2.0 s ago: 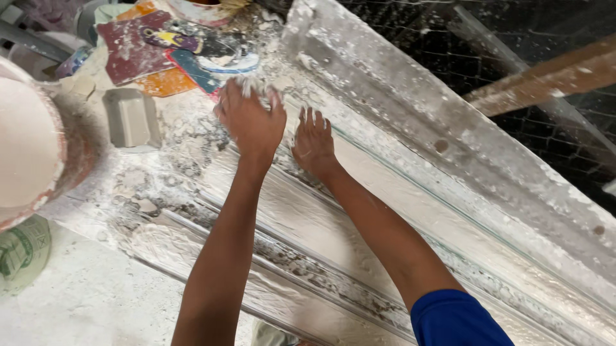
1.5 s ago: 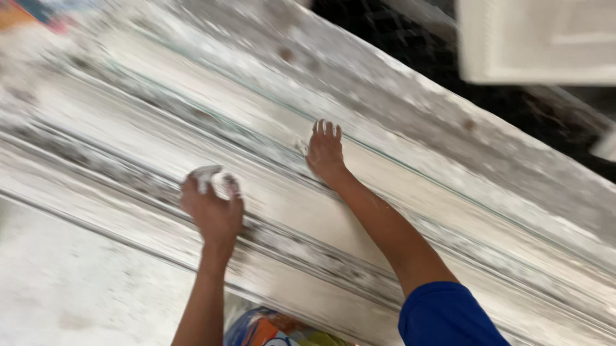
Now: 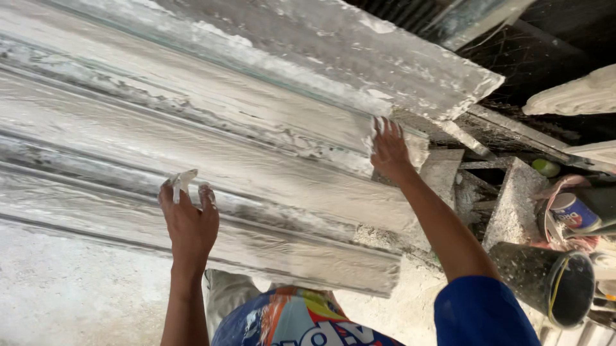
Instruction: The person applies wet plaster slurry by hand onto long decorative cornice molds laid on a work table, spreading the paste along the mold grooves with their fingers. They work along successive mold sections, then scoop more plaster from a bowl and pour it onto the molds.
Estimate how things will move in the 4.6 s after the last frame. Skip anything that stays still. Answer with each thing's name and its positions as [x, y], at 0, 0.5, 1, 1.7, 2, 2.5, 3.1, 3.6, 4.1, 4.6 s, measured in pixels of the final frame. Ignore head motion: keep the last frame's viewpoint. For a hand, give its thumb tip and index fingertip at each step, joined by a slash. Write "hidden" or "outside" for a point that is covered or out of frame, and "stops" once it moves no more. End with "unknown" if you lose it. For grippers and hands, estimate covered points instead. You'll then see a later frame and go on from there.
left hand: [204, 188]/[191, 173] [233, 198]/[218, 184] [139, 213]/[122, 201] outside outside outside outside outside outside outside
right hand: [374, 153]/[374, 121] [403, 162]/[390, 137] [258, 107]/[234, 77] [17, 9]/outside outside outside outside outside outside unknown

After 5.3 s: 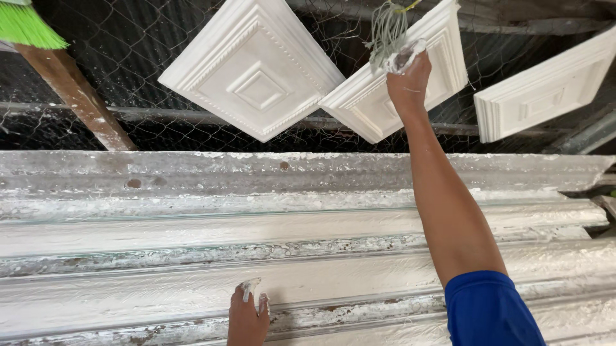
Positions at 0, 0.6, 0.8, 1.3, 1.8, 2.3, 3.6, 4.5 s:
small bunch of grey-green wire loops: [398, 46] [424, 31] [442, 26] [456, 11] [437, 56] [419, 115] outside outside
left hand: [264, 297]/[253, 284] [281, 294]/[274, 283] [285, 294]/[278, 279] [306, 292]/[299, 273] [298, 299]/[292, 281] [294, 304]/[286, 290] outside outside
right hand: [392, 65]/[406, 48] [430, 51]/[435, 35] [442, 37]/[450, 28] [450, 16]/[498, 10] [452, 41]/[442, 26] [430, 107]/[418, 105] outside [7, 229]/[2, 227]

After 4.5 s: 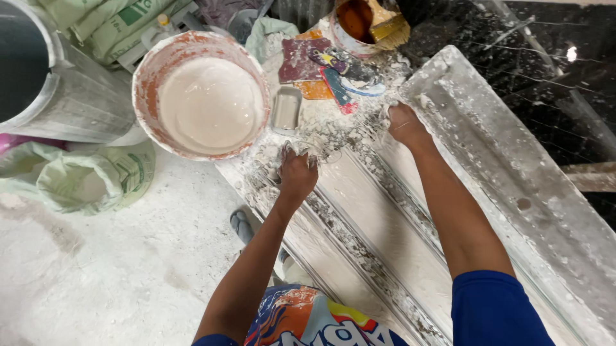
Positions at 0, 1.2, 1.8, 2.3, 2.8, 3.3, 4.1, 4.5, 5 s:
left hand: [316, 158]/[310, 152] [274, 183]/[273, 167] [271, 185]/[267, 177] [261, 180]/[260, 175] [277, 219]/[282, 205] [294, 236]/[291, 235] [308, 260]/[314, 249] [322, 163]/[319, 162] [322, 163]/[324, 153]
right hand: [392, 120]/[387, 112] [278, 200]/[293, 176] [310, 217]/[331, 195] [298, 215]/[306, 213] [311, 234]/[315, 236] [306, 240]/[317, 219] [369, 304]/[377, 292] [349, 211]/[348, 195] [340, 178]/[348, 161]

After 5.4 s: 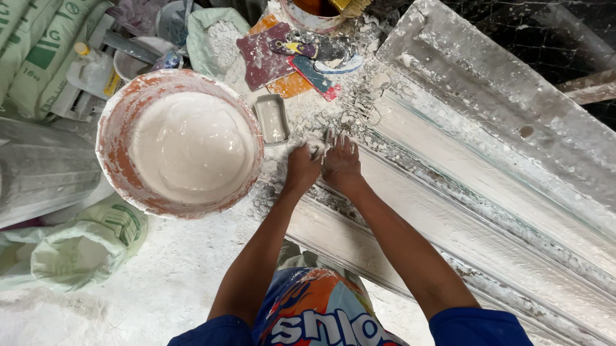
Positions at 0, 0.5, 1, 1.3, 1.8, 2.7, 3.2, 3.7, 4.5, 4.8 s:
left hand: [321, 151]/[316, 149] [313, 150]/[307, 153] [311, 157]/[302, 153] [325, 181]/[318, 175] [337, 189]/[331, 182] [347, 193]/[344, 179] [333, 181]/[328, 170] [324, 183]/[324, 170] [386, 209]/[384, 191] [372, 198]/[362, 187]
right hand: [321, 166]/[329, 143] [335, 159]/[338, 142] [362, 166]/[362, 149] [351, 172]/[354, 162] [349, 172]/[354, 165] [373, 184]/[366, 167] [350, 164]/[353, 152] [353, 212]/[355, 202] [429, 238]/[429, 220] [416, 234]/[424, 209]

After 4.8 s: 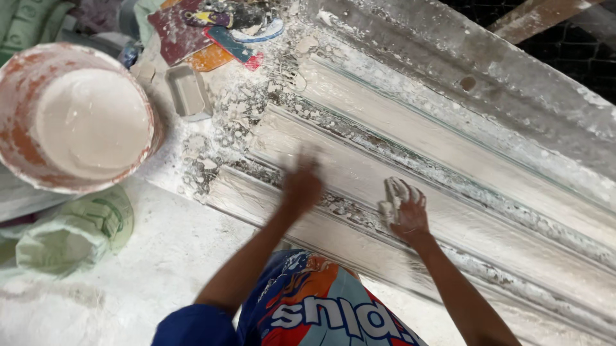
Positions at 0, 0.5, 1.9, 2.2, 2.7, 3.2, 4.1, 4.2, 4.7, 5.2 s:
left hand: [322, 170]/[314, 161] [260, 167]/[257, 168] [293, 73]/[288, 69] [296, 64]/[291, 64] [285, 65]/[280, 64] [295, 76]/[287, 73] [335, 120]/[331, 110] [364, 136]/[357, 126] [318, 100]/[320, 81] [294, 103]/[292, 94]
right hand: [373, 205]/[380, 179] [380, 207]/[401, 178] [315, 94]/[315, 75] [320, 102]/[323, 89] [311, 91]/[309, 88] [344, 95]/[344, 85] [401, 141]/[396, 129] [406, 144]/[407, 128] [323, 111]/[325, 84] [394, 126]/[407, 111]

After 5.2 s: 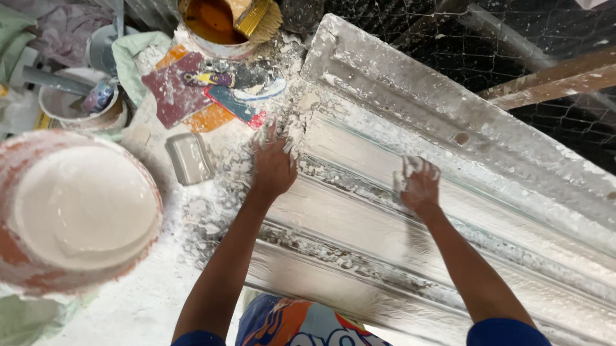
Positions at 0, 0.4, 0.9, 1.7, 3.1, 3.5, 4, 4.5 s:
orange plastic basin of plaster: [65, 211] [65, 211] [65, 211] [65, 211] [65, 211] [65, 211] [59, 196] [134, 178]
left hand: [294, 157]/[291, 146] [298, 186]/[297, 175] [320, 190]/[316, 169] [321, 164]/[310, 154] [315, 145]/[311, 130] [351, 163]/[347, 139] outside [53, 183]/[63, 185]
right hand: [388, 170]/[398, 153] [385, 149]/[385, 136] [391, 161]/[393, 156] [351, 155]/[351, 132] [405, 173]/[405, 161] [384, 128]/[381, 116] [136, 198]/[114, 195] [193, 172]/[198, 157]

